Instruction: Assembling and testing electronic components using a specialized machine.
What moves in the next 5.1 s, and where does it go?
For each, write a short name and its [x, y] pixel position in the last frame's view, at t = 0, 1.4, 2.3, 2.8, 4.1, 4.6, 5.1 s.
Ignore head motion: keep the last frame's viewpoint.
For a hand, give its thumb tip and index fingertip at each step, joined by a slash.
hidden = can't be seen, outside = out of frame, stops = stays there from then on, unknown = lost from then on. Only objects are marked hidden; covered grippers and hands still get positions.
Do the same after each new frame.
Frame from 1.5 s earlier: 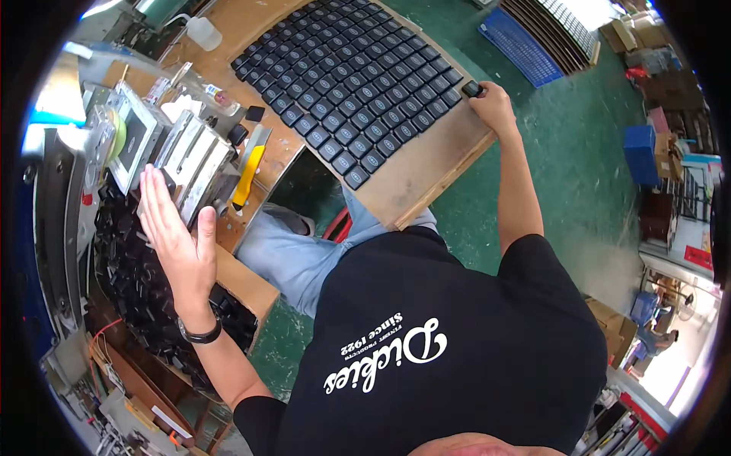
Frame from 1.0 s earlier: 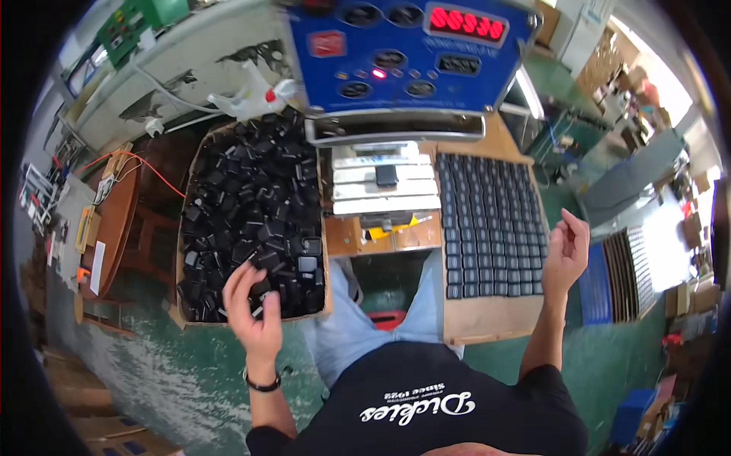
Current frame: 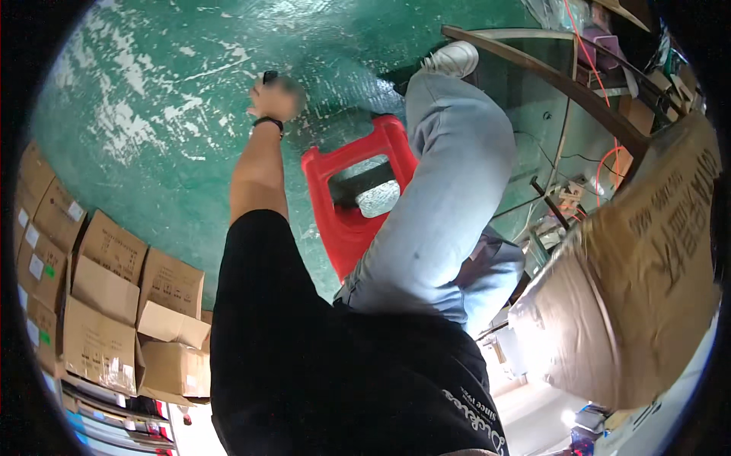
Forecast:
black plastic charger shell: [592, 356] [592, 356] [569, 367] [481, 335] [499, 325] stops
black plastic charger shell: [271, 79] [422, 202] [599, 342] hidden [591, 349] [591, 349] [562, 366]
black plastic charger shell: hidden hidden hidden hidden hidden [623, 366] [590, 367]
left hand: [292, 94]/[282, 80] [450, 227]/[434, 185] [594, 352]/[599, 346] [566, 353]/[586, 348] [635, 303]/[642, 298] [633, 358]/[640, 346] [592, 355]/[595, 350]

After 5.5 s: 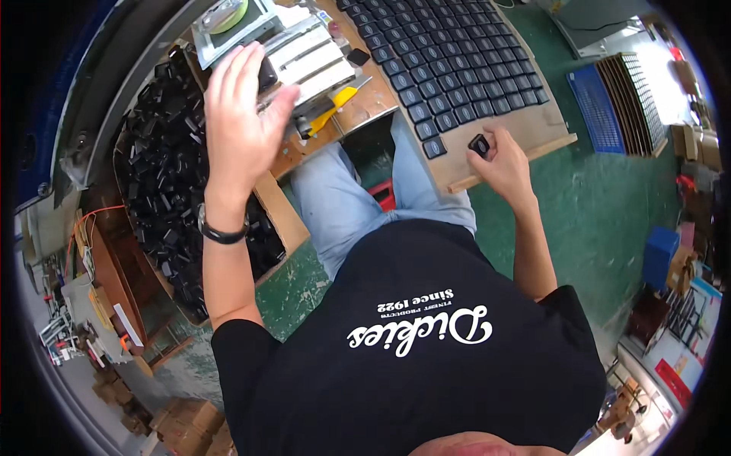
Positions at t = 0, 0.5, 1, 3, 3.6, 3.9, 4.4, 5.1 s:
black plastic charger shell: [480, 145] [455, 139] stops
black plastic charger shell: [265, 74] [477, 129] stops
black plastic charger shell: hidden hidden [191, 206] [264, 77] [264, 77] [264, 73] [466, 45] [509, 122]
black plastic charger shell: hidden hidden hidden [166, 198] [180, 187] [217, 134] [257, 72] [253, 79]
left hand: [277, 85]/[276, 64] [179, 205]/[161, 196] [200, 205]/[187, 192] [177, 204]/[170, 201] [191, 192]/[166, 177] [227, 139]/[215, 108] [246, 68]/[245, 53] [176, 208]/[159, 196]
right hand: [470, 151]/[484, 133] [479, 127]/[487, 121] [384, 72]/[378, 59] [508, 127]/[505, 115] [314, 62]/[303, 42] [285, 81]/[274, 53] [459, 63]/[464, 49] [516, 133]/[514, 119]

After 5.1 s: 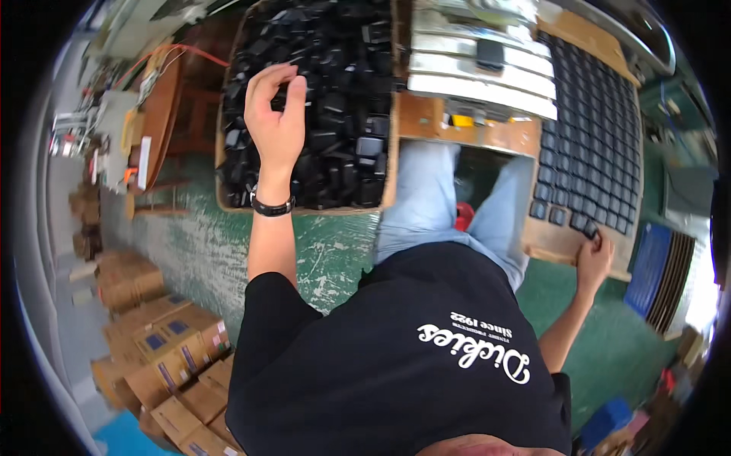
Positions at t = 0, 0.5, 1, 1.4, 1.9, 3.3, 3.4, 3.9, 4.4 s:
black plastic charger shell: [490, 54] [490, 54] [490, 54] [597, 124] [607, 250] hidden hidden [599, 234] [599, 234]
black plastic charger shell: hidden [307, 88] [311, 77] [494, 51] hidden [489, 58] [499, 50] [623, 252] [606, 247]
black plastic charger shell: hidden hidden hidden hidden hidden [379, 69] [435, 65] [466, 60] [495, 57]
left hand: [308, 91]/[301, 68] [313, 95]/[298, 80] [332, 83]/[308, 67] [490, 74]/[489, 43] [510, 83]/[505, 44] [391, 87]/[377, 58] [443, 85]/[432, 51] [493, 119]/[507, 65] [290, 85]/[278, 65]
right hand: [592, 245]/[597, 233] [603, 219]/[605, 202] [505, 73]/[504, 40] [573, 138]/[593, 108] [601, 246]/[614, 247] [491, 74]/[496, 42] [503, 74]/[510, 42] [614, 244]/[618, 248] [599, 256]/[606, 266]

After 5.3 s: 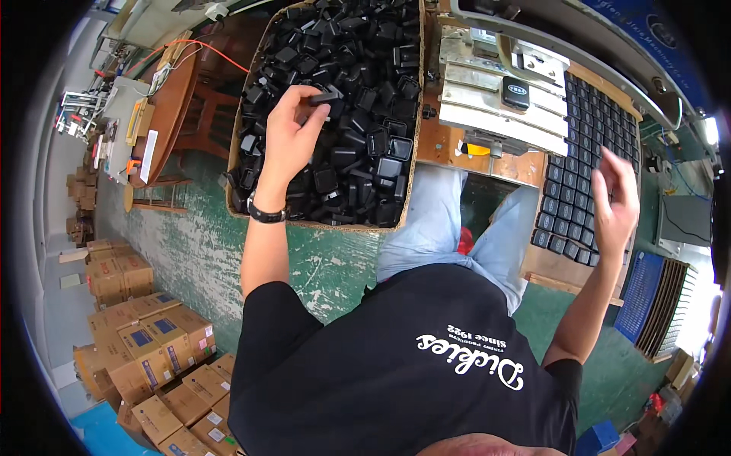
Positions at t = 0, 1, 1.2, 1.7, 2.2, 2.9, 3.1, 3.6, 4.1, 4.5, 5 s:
black plastic charger shell: [515, 93] [630, 269] [622, 283] [618, 276] [613, 267] [613, 267] [613, 267] [613, 267] [613, 267] [613, 267] hidden
black plastic charger shell: [323, 99] [520, 94] [502, 86] [515, 93] [515, 93] [525, 84] [607, 145] [624, 277] [623, 274] [622, 272] hidden
black plastic charger shell: hidden hidden hidden hidden [301, 100] [413, 93] [506, 87] [515, 93] stops
black plastic charger shell: hidden hidden hidden hidden hidden hidden hidden hidden hidden [309, 124] [295, 131]
left hand: [328, 112]/[329, 98] [502, 73]/[499, 68] [490, 60]/[483, 59] [316, 79]/[304, 65] [303, 105]/[298, 93] [433, 112]/[413, 80] [512, 115]/[507, 84] [486, 144]/[508, 113] [309, 127]/[305, 108] [312, 132]/[311, 112] [305, 142]/[301, 123]
right hand: [595, 177]/[600, 153] [620, 268]/[629, 267] [616, 279]/[622, 282] [606, 279]/[609, 276] [626, 245]/[630, 236] [511, 106]/[517, 71] [586, 157]/[604, 133] [621, 275]/[626, 275] [615, 283]/[621, 278] [632, 270]/[639, 262] [593, 151]/[593, 128]

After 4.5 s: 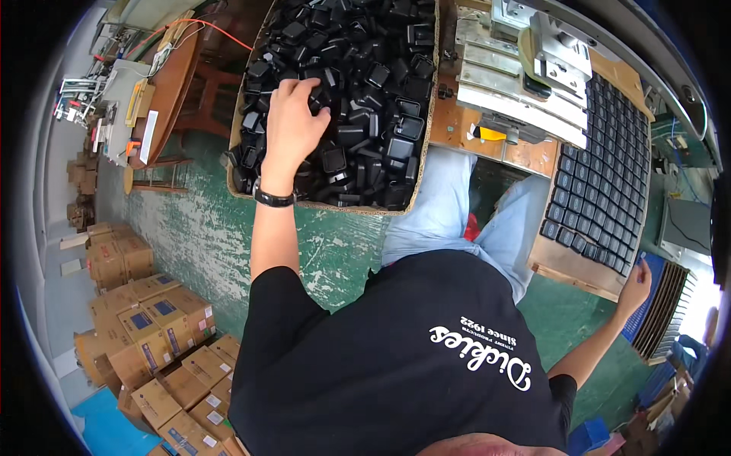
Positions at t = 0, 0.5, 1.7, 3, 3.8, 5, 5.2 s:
black plastic charger shell: [536, 84] [536, 84] [558, 235] [544, 245] stops
black plastic charger shell: [316, 100] [302, 107] [520, 78] [539, 81] [539, 81] [592, 247] [571, 260]
black plastic charger shell: hidden hidden hidden hidden [324, 69] [530, 77] [532, 78]
left hand: [319, 108]/[318, 88] [311, 119]/[308, 99] [494, 58]/[518, 54] [510, 219]/[534, 150] [339, 75]/[331, 68] [544, 92]/[548, 68] [532, 136]/[544, 84]
right hand: [636, 269]/[643, 262] [610, 147]/[611, 123] [529, 242]/[552, 242] [556, 237]/[569, 229] [578, 183]/[589, 167] [577, 243]/[588, 247] [557, 257]/[573, 266]

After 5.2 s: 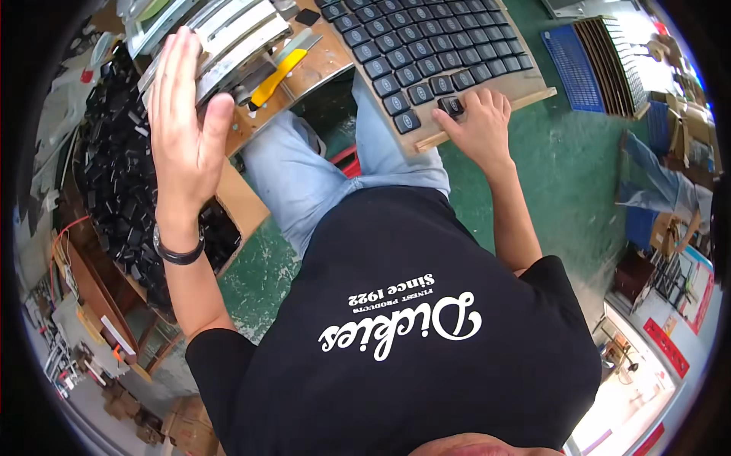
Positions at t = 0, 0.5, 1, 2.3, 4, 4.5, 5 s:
black plastic charger shell: [451, 107] [431, 113] stops
black plastic charger shell: [188, 53] [186, 55] [186, 55] [465, 105] hidden [455, 107] [455, 107]
black plastic charger shell: hidden hidden [136, 197] [184, 49] outside [506, 71] [479, 100]
left hand: [235, 88]/[198, 41] [125, 220]/[120, 216] [150, 198]/[144, 202] [190, 143]/[167, 98] [222, 46]/[166, 64] [265, 73]/[195, 35] [124, 210]/[114, 199]
right hand: [438, 116]/[466, 108] [442, 110]/[460, 108] [392, 63]/[395, 57] [456, 110]/[480, 101] [261, 18]/outside [491, 78]/[503, 60] [482, 99]/[497, 102]

